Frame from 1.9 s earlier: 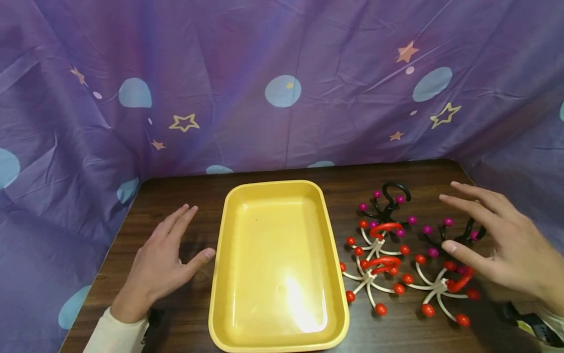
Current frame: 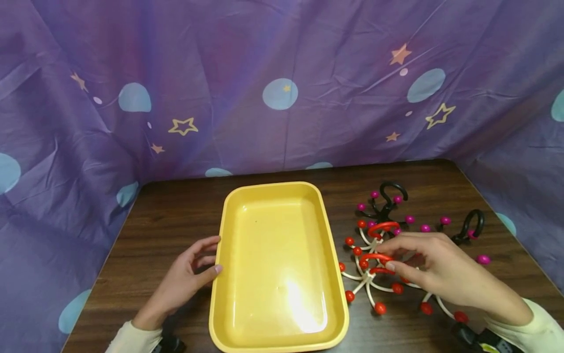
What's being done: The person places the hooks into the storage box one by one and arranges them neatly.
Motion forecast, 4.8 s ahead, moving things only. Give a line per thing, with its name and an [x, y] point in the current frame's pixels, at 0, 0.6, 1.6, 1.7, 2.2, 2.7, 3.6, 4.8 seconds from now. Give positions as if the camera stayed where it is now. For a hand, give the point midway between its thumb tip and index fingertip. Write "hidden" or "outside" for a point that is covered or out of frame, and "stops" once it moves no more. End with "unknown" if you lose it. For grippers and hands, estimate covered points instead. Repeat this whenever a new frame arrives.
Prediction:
white hook with red handle and red ball tips: [368, 277] [369, 276] [382, 268] [383, 266] [372, 259] [344, 258] [290, 237] [256, 215]
right hand: [385, 258] [383, 258] [401, 245] [403, 241] [389, 232] [358, 231] [296, 211] [259, 192]

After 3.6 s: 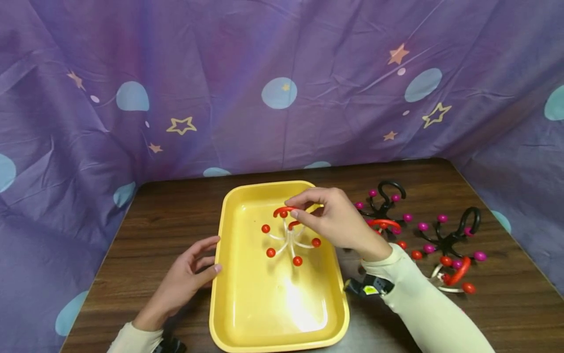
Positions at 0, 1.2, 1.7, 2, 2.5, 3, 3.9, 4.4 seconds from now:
white hook with red handle and red ball tips: [290, 235] [256, 214] stops
right hand: [296, 210] [259, 191] [265, 188] [276, 188] [300, 200] [341, 219] [429, 223] [448, 236]

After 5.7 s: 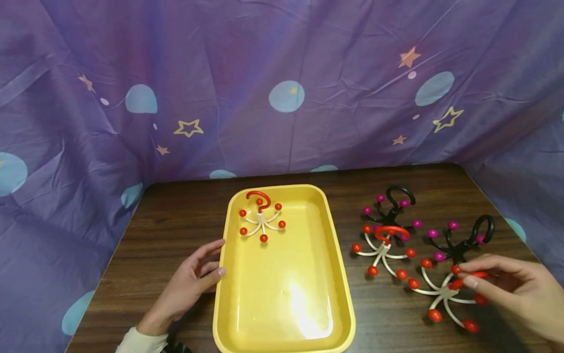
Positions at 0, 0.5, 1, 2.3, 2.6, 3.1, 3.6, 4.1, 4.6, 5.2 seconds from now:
white hook with red handle and red ball tips: [446, 291] [444, 291] [441, 288] [385, 258] [367, 249] [333, 224] [310, 213] [300, 215] stops
right hand: [467, 268] [468, 268] [468, 264] [412, 226] [384, 214] [343, 194] [316, 183] [302, 187] [302, 191] [304, 191]

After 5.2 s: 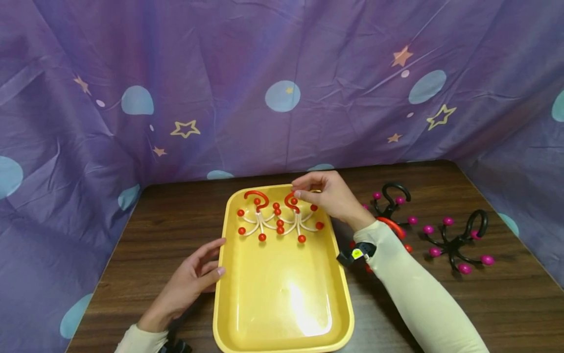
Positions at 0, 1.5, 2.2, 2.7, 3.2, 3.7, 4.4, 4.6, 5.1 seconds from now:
white hook with red handle and red ball tips: [382, 244] [382, 244] [382, 244] [382, 244] [379, 244] [380, 244] [384, 241] [382, 239] [375, 233]
right hand: [301, 190] [359, 193] [383, 204] [392, 219] [395, 225] [393, 224] [397, 218] [396, 216] [389, 210]

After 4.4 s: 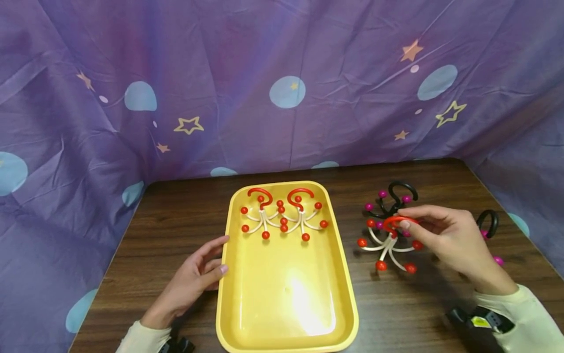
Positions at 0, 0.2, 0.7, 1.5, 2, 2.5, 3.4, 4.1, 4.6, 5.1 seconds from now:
white hook with red handle and red ball tips: [390, 241] [389, 240] [381, 234] [363, 228] [323, 235] [290, 245] [264, 253] [259, 257] stops
right hand: [404, 218] [403, 216] [396, 209] [368, 203] [330, 209] [292, 217] [260, 228] [255, 234] [259, 229] [271, 221]

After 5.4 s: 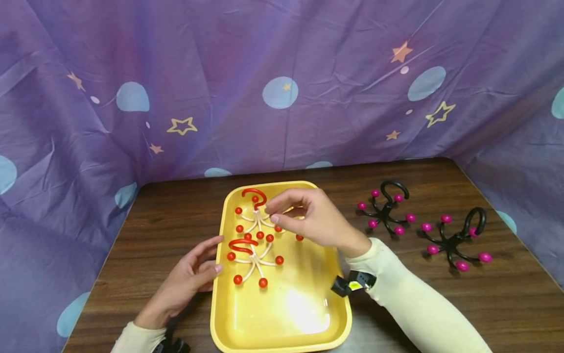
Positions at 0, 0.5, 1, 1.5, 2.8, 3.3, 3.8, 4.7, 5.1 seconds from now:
right hand: [277, 213] [302, 205] [337, 188] [375, 177] [395, 183] [398, 184] [401, 181] [398, 178] [392, 181]

